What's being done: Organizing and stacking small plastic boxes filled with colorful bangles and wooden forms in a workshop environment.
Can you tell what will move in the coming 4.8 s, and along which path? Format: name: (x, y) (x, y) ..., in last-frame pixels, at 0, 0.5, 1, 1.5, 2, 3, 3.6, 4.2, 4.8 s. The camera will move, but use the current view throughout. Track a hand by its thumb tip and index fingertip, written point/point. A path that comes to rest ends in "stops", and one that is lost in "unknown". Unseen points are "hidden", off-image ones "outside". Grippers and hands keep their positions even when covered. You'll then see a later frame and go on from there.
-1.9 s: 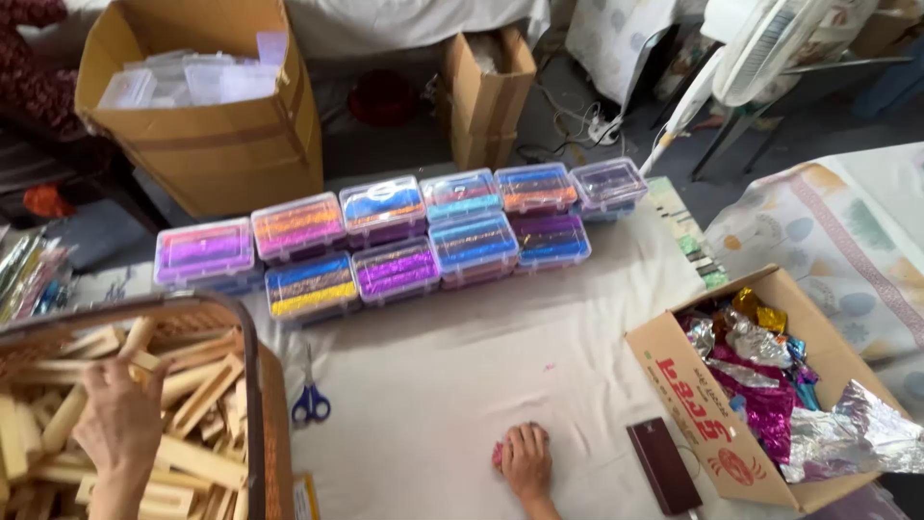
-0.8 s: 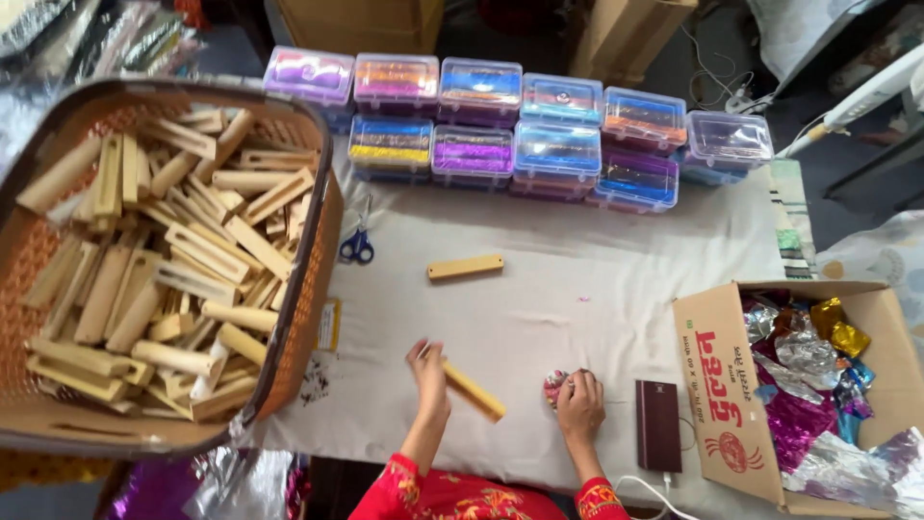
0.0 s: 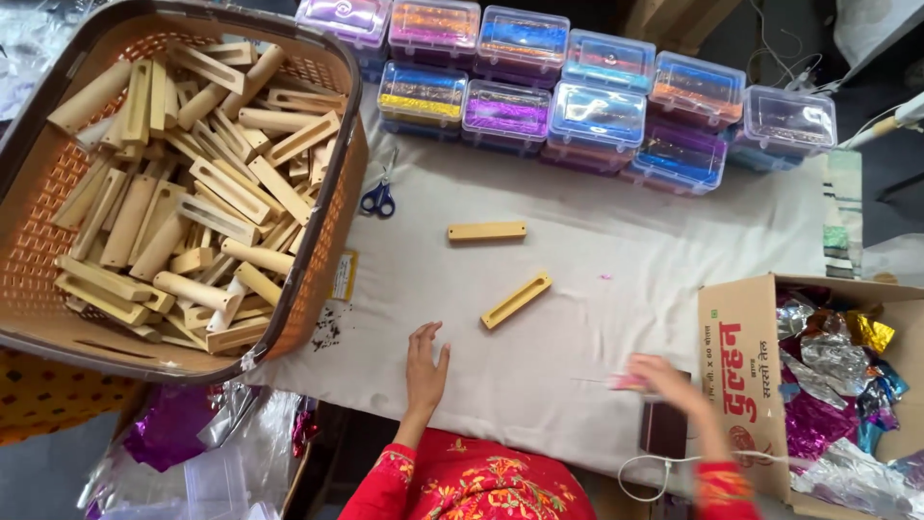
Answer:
slotted wooden block: (517, 300) (517, 300) (523, 293) (520, 322) (524, 312) (530, 311) (536, 309) (538, 307) (529, 306)
crumpled pink and silver foil wad: (630, 381) (884, 358) (556, 352) (547, 310) (554, 303) (568, 300) (561, 303) (505, 315) (559, 293)
left hand: (446, 346)/(437, 322) (482, 334)/(467, 308) (500, 312)/(499, 303) (492, 315)/(503, 322) (492, 308)/(501, 312) stops
right hand: (630, 367)/(636, 380) (915, 365)/(910, 362) (566, 354)/(563, 346) (547, 342)/(534, 315) (556, 333)/(549, 307) (569, 333)/(566, 305) (562, 327)/(564, 311) (523, 338)/(508, 312) (565, 323)/(555, 298)

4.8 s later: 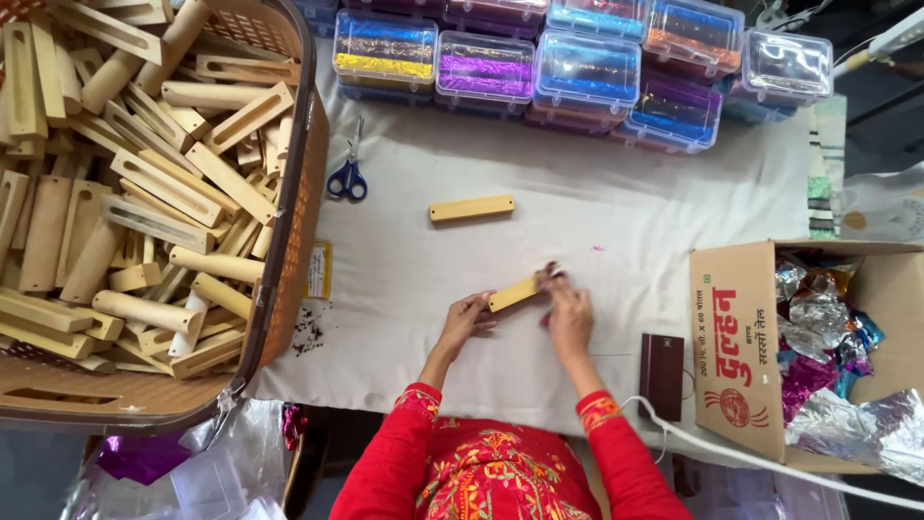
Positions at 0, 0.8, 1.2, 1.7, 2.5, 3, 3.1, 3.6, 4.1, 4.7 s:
slotted wooden block: (520, 290) (527, 295) (529, 294) (528, 294) (532, 296) (538, 295) (535, 296) (535, 294) (536, 297) (529, 308)
crumpled pink and silver foil wad: (552, 277) (516, 303) (502, 310) (502, 312) (566, 291) (519, 305) (511, 312) (511, 308) (509, 307) (564, 282)
left hand: (486, 299)/(495, 294) (485, 315)/(483, 307) (486, 314)/(483, 308) (485, 316)/(483, 307) (504, 323)/(492, 291) (507, 334)/(503, 296) (505, 331)/(500, 295) (501, 318)/(498, 303) (500, 325)/(503, 289) (506, 333)/(499, 286)
right hand: (558, 308)/(548, 283) (527, 335)/(517, 307) (518, 340)/(506, 313) (513, 337)/(502, 322) (557, 307)/(558, 295) (515, 319)/(519, 304) (510, 325)/(515, 310) (518, 312)/(522, 295) (520, 323)/(513, 309) (567, 310)/(558, 283)

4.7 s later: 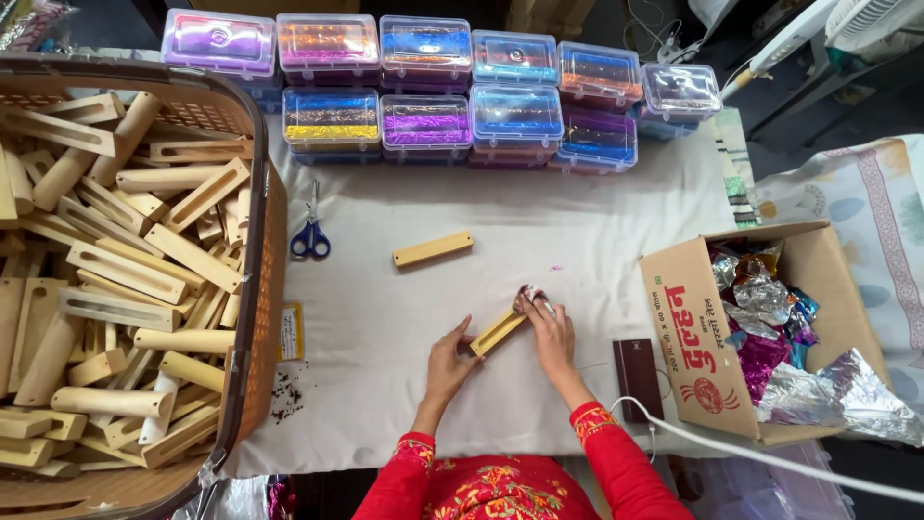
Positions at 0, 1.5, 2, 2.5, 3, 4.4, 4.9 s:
slotted wooden block: (501, 331) (498, 329) (501, 331) (498, 331) (506, 323) (494, 315) (494, 311)
crumpled pink and silver foil wad: (530, 300) (521, 312) (532, 302) (520, 311) (545, 303) (509, 295) (487, 312)
left hand: (484, 360)/(469, 314) (481, 359)/(464, 314) (484, 359)/(468, 315) (482, 357)/(462, 313) (484, 351)/(468, 330) (467, 331)/(460, 326) (462, 330)/(460, 321)
right hand: (538, 327)/(524, 302) (527, 321)/(521, 312) (527, 320)/(523, 305) (523, 337)/(514, 309) (547, 334)/(544, 305) (516, 326)/(506, 300) (503, 349)/(488, 322)

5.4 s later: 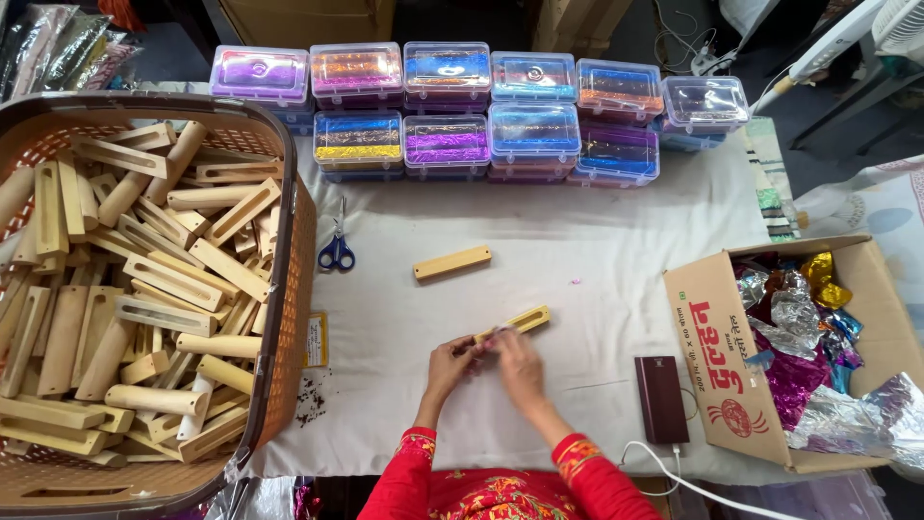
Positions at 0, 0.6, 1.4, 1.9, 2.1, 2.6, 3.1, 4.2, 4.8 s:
crumpled pink and silver foil wad: (495, 338) (499, 340) (506, 324) (572, 320) (569, 345) (507, 330) (509, 325) (489, 339) (549, 309)
left hand: (481, 345)/(479, 337) (481, 346)/(478, 339) (478, 341)/(476, 336) (479, 348)/(471, 337) (458, 348)/(467, 334) (483, 348)/(478, 333) (479, 345)/(478, 336) (475, 349)/(475, 340) (487, 353)/(477, 338)
right hand: (513, 348)/(504, 331) (510, 352)/(500, 337) (504, 351)/(494, 320) (575, 342)/(571, 310) (560, 371)/(565, 340) (518, 354)/(502, 329) (523, 354)/(506, 324) (508, 364)/(487, 332) (557, 319)/(547, 294)

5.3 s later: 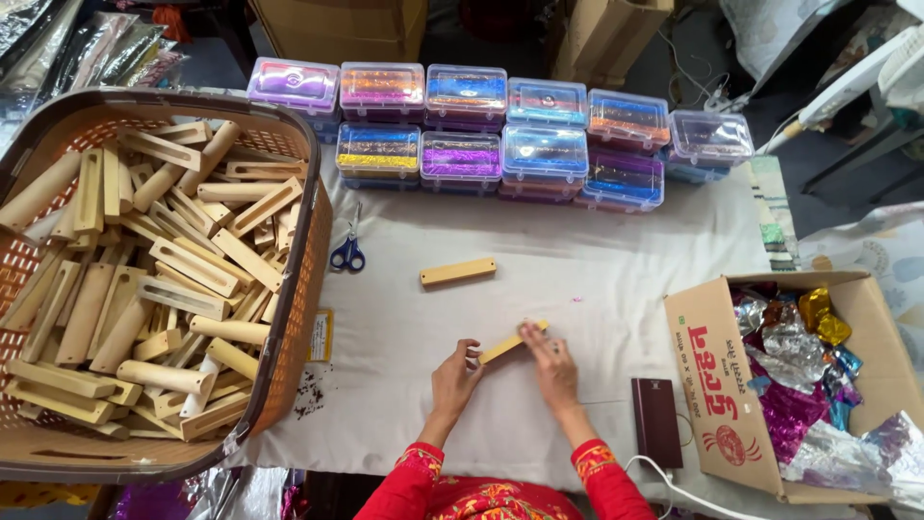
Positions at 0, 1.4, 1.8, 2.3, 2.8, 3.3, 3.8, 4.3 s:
crumpled pink and silver foil wad: (528, 331) (478, 346) (519, 331) (526, 331) (531, 326) (529, 317) (535, 317) (507, 329)
right hand: (544, 357)/(519, 328) (505, 364)/(495, 343) (524, 346)/(517, 332) (525, 343)/(521, 335) (535, 346)/(528, 329) (541, 341)/(530, 313) (548, 338)/(536, 313) (520, 359)/(513, 334)

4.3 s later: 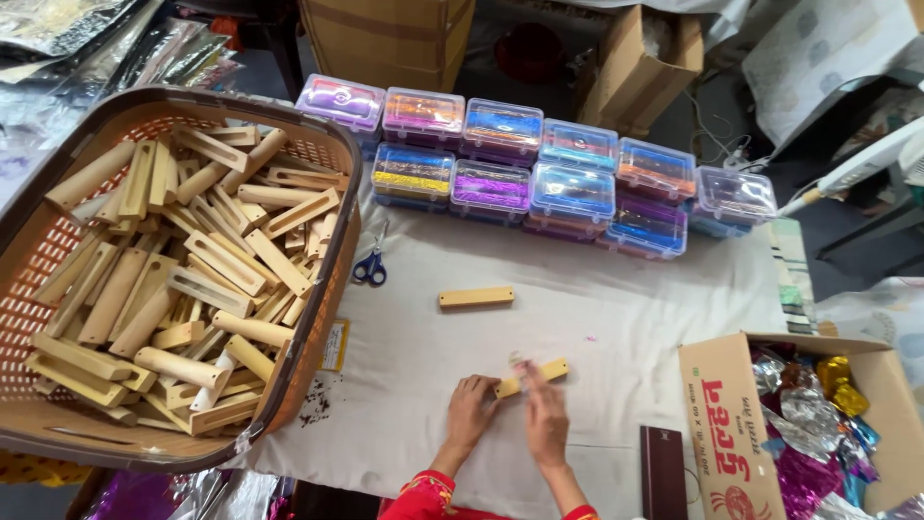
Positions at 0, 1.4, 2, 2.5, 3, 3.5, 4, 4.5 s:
slotted wooden block: (531, 378) (527, 375) (531, 376) (530, 379) (571, 332) (554, 347) stops
slotted wooden block: (476, 298) (476, 298) (476, 298) (476, 298) (476, 298) (476, 298) (481, 303) (470, 383)
crumpled pink and silver foil wad: (521, 365) (561, 368) (511, 374) (526, 382) (567, 337) (531, 382) stops
left hand: (499, 403)/(497, 381) (500, 397)/(496, 378) (492, 395)/(498, 384) (480, 374)/(483, 369) (468, 370)/(474, 366) (468, 373)/(472, 371) (451, 319)/(456, 306) (439, 389)/(451, 392)
right hand: (532, 397)/(526, 371) (568, 385)/(563, 362) (529, 409)/(515, 381) (533, 396)/(528, 377) (570, 348)/(572, 330) (540, 399)/(535, 379) stops

